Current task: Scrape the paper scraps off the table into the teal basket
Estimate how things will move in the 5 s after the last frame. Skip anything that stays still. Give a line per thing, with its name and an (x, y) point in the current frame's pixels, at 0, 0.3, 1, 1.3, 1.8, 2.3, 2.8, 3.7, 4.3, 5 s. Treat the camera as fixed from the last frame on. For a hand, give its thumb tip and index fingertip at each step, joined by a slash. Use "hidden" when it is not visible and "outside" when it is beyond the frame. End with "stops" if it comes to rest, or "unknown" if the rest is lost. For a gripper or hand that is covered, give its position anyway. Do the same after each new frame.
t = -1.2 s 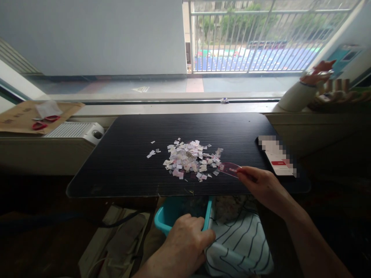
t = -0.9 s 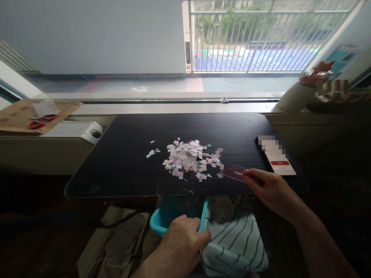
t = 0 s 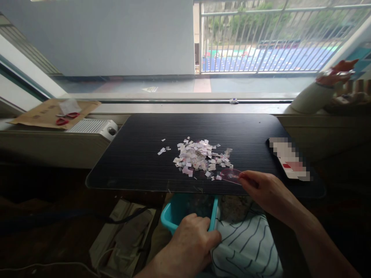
translucent pink ruler: (233, 176) (233, 178) (243, 182) (234, 176) (239, 178) (229, 174) (237, 179) (224, 182) (255, 181) (248, 180)
right hand: (238, 178)/(238, 184) (240, 180)/(238, 187) (249, 186)/(247, 191) (242, 181)/(240, 186) (249, 183)/(246, 187) (238, 179)/(237, 184) (241, 183)/(241, 189) (236, 187)/(237, 196) (263, 189)/(261, 194) (258, 187)/(254, 190)

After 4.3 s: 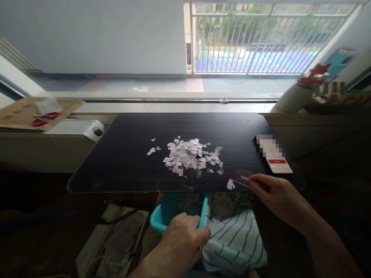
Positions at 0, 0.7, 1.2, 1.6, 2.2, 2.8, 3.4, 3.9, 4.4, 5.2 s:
teal plastic basket: (179, 212) (179, 212) (179, 210) (179, 211) (185, 209) (200, 205) (199, 203) (197, 202) (196, 204) (192, 207)
translucent pink ruler: (243, 178) (236, 177) (224, 171) (235, 179) (255, 198) (245, 171) (221, 178) (212, 173) (224, 188) (207, 178)
basket lined with striped cloth: (234, 230) (234, 231) (233, 228) (234, 229) (240, 229) (249, 233) (244, 228) (242, 228) (241, 231) (238, 231)
left hand: (202, 243)/(203, 243) (201, 243)/(204, 242) (199, 240)/(204, 240) (201, 241)/(204, 240) (206, 239)/(211, 239) (214, 239)/(215, 237) (215, 233)/(214, 229) (213, 232)/(212, 230) (214, 234)/(211, 233) (209, 237)/(207, 236)
right hand: (250, 184)/(248, 189) (245, 183)/(242, 186) (233, 176)/(234, 184) (240, 181)/(243, 191) (265, 199)/(261, 203) (257, 181)/(252, 181) (231, 180)/(226, 183) (222, 179)/(217, 181) (235, 193)/(231, 195) (218, 183)/(214, 186)

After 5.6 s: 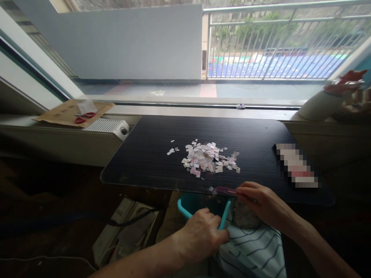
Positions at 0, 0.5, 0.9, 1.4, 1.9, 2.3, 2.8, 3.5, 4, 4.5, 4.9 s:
teal plastic basket: (203, 208) (201, 209) (199, 209) (200, 209) (197, 220) (193, 233) (192, 236) (191, 216) (189, 214) stops
translucent pink ruler: (227, 191) (221, 184) (225, 189) (222, 193) (259, 195) (257, 220) (261, 219) (255, 168) (241, 166) (247, 169) (255, 173)
basket lined with striped cloth: (252, 238) (249, 236) (248, 237) (248, 240) (248, 249) (252, 268) (250, 269) (245, 238) (240, 231) (241, 233) (243, 234)
left hand: (221, 240)/(219, 239) (218, 241)/(217, 240) (217, 241)/(216, 239) (218, 244)/(216, 240) (212, 272)/(214, 266) outside outside (214, 262)/(208, 258) (224, 262)/(204, 252) (217, 257)/(205, 250) (211, 249)/(208, 249)
right hand: (239, 195)/(235, 199) (231, 186)/(228, 190) (234, 190)/(229, 194) (232, 195)/(227, 197) (265, 209)/(261, 203) (263, 236)/(257, 226) (277, 237)/(271, 228) (263, 176)/(259, 174) (247, 172)/(242, 171) (253, 173)/(249, 174) (262, 177)/(257, 177)

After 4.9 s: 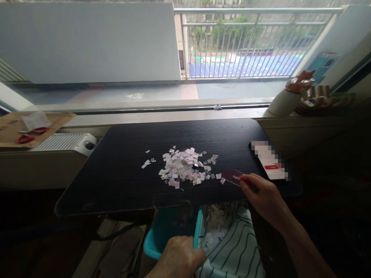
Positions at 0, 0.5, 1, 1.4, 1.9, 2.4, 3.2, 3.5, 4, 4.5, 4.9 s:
translucent pink ruler: (234, 177) (239, 179) (230, 175) (236, 183) (238, 189) (220, 174) (228, 188) (219, 175) (219, 173) (223, 177) (220, 177)
basket lined with striped cloth: (228, 241) (233, 240) (233, 240) (233, 240) (236, 239) (232, 239) (234, 239) (232, 239) stops
left hand: (197, 266)/(194, 268) (196, 264)/(200, 267) (196, 266)/(201, 268) (196, 263)/(202, 266) (200, 261)/(205, 264) (197, 265)/(201, 266) (198, 261)/(202, 262) stops
right hand: (239, 180)/(236, 180) (248, 189)/(244, 188) (237, 181)/(233, 182) (243, 187)/(239, 189) (247, 195)/(243, 197) (228, 178)/(225, 181) (235, 193)/(233, 198) (223, 178)/(222, 183) (225, 178)/(224, 181) (229, 182)/(226, 185) (228, 181)/(225, 182)

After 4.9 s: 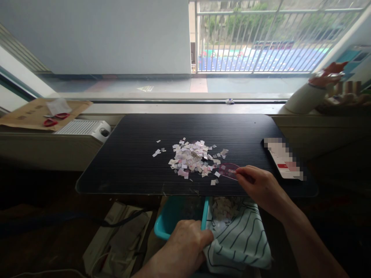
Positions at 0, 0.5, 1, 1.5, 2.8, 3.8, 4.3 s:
translucent pink ruler: (230, 171) (234, 171) (228, 179) (223, 175) (231, 175) (238, 176) (232, 173)
right hand: (238, 174)/(235, 176) (239, 176)/(236, 177) (238, 182)/(235, 186) (231, 180)/(228, 183) (238, 180)/(235, 182) (245, 182)/(242, 183) (243, 180)/(239, 182)

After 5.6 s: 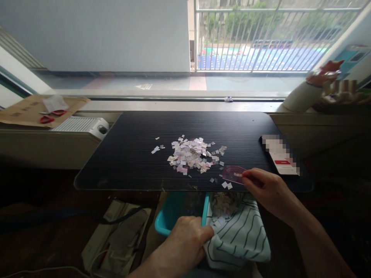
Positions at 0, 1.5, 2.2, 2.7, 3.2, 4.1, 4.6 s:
teal plastic basket: (182, 212) (208, 212) (206, 212) (204, 211) (200, 210) (175, 214) (170, 214)
translucent pink ruler: (235, 174) (232, 172) (230, 189) (228, 189) (226, 189) (214, 170) (220, 165)
basket lined with striped cloth: (236, 226) (260, 239) (257, 241) (256, 241) (252, 239) (228, 226) (224, 224)
left hand: (201, 241)/(206, 244) (225, 254)/(222, 254) (223, 254)/(221, 252) (221, 252)/(219, 251) (218, 248)/(216, 248) (194, 245)/(198, 246) (192, 240)/(194, 245)
right hand: (242, 178)/(240, 181) (241, 181)/(236, 181) (243, 194)/(236, 193) (231, 190)/(224, 192) (230, 194)/(223, 197) (225, 174)/(225, 180) (230, 172)/(229, 177)

